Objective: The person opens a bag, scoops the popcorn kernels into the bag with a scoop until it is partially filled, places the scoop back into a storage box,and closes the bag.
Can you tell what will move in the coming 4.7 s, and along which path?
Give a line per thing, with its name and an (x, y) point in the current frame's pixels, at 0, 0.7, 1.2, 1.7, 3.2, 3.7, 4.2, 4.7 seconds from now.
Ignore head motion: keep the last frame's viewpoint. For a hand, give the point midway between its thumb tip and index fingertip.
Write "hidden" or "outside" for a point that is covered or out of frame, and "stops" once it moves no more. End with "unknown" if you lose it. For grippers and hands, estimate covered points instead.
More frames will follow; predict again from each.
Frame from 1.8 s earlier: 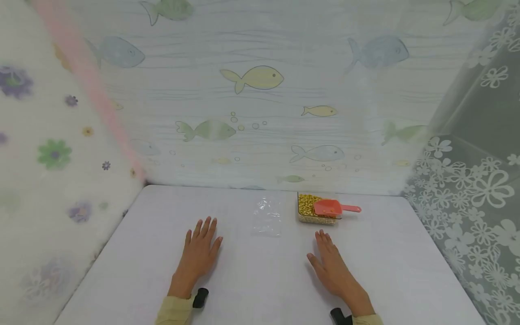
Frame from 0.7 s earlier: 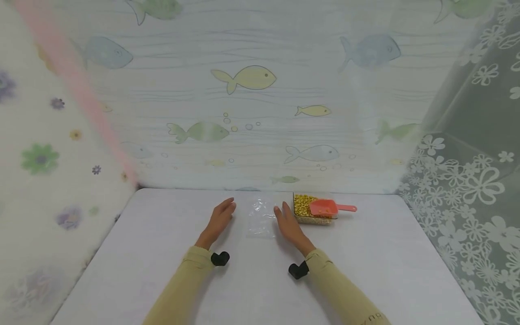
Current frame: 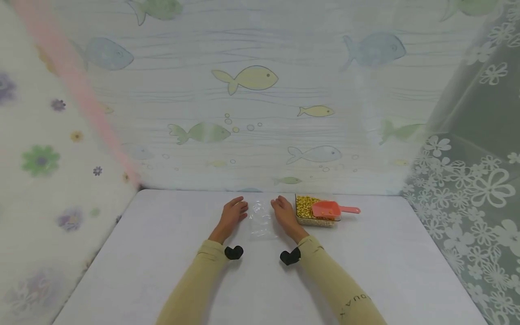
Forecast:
clear plastic zip bag: (262, 218) (259, 232) (261, 238) (260, 239) (272, 253) stops
left hand: (241, 201) (243, 210) (243, 212) (246, 215) (261, 225) stops
right hand: (273, 199) (266, 209) (265, 208) (267, 217) (277, 239) (276, 240) (280, 237) (282, 233)

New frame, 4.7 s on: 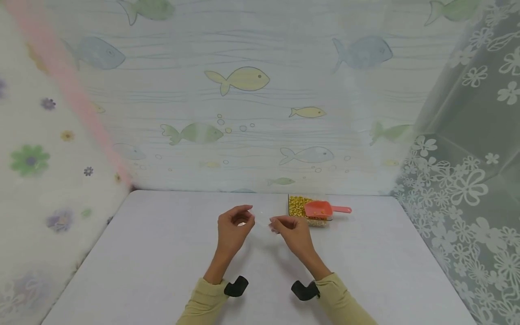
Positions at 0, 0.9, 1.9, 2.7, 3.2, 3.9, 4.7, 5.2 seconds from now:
left hand: (252, 212) (249, 222) (241, 221) (238, 226) stops
right hand: (269, 220) (269, 218) (264, 220) (260, 220) (258, 218) (257, 225) stops

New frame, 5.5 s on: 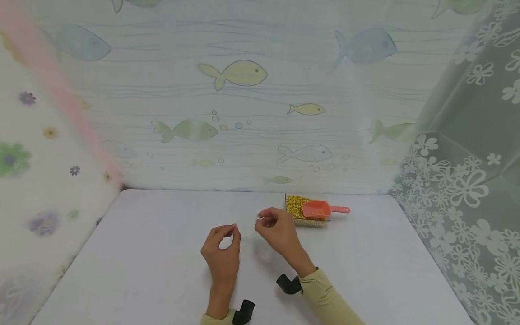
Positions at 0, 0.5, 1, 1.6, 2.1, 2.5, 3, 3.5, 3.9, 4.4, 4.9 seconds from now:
right hand: (255, 221) (252, 220) (253, 221) (252, 226) (250, 223) (251, 224) (252, 228) (251, 227) (251, 225) (251, 229) (268, 223)

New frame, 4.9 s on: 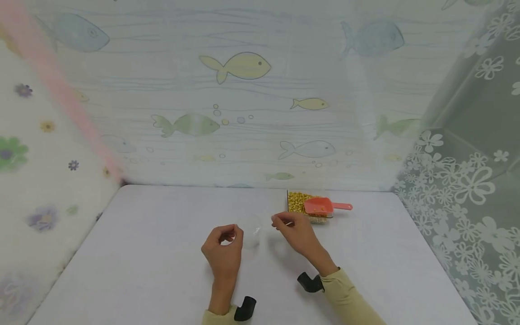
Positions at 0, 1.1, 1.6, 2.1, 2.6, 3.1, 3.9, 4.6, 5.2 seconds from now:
right hand: (270, 219) (344, 190) (340, 187) (338, 186) (347, 191) (341, 195) (336, 207) (341, 204) (336, 201)

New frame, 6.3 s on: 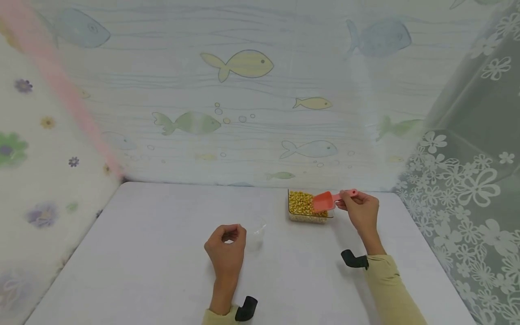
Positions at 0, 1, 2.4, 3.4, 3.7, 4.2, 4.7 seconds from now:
pink plastic scoop: (326, 200) (322, 204) (322, 199) (311, 207) (301, 214) (285, 221) (279, 223)
scoopful of yellow popcorn kernels: hidden hidden (314, 201) (307, 210) (297, 216) (282, 223) (276, 226)
right hand: (339, 192) (337, 199) (340, 199) (331, 205) (321, 209) (306, 213) (300, 214)

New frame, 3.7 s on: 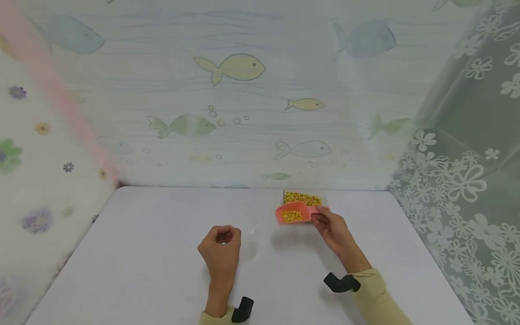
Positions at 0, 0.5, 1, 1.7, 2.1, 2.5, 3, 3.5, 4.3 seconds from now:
pink plastic scoop: (296, 213) (280, 220) (275, 222) (265, 220) (263, 220) (262, 222) stops
scoopful of yellow popcorn kernels: (292, 216) (277, 223) (271, 226) (262, 224) (260, 224) (259, 226) (259, 228) (256, 229) (248, 253)
right hand: (315, 208) (300, 212) (294, 213) (286, 212) (282, 212) (281, 215) (278, 215) (274, 215) (269, 214)

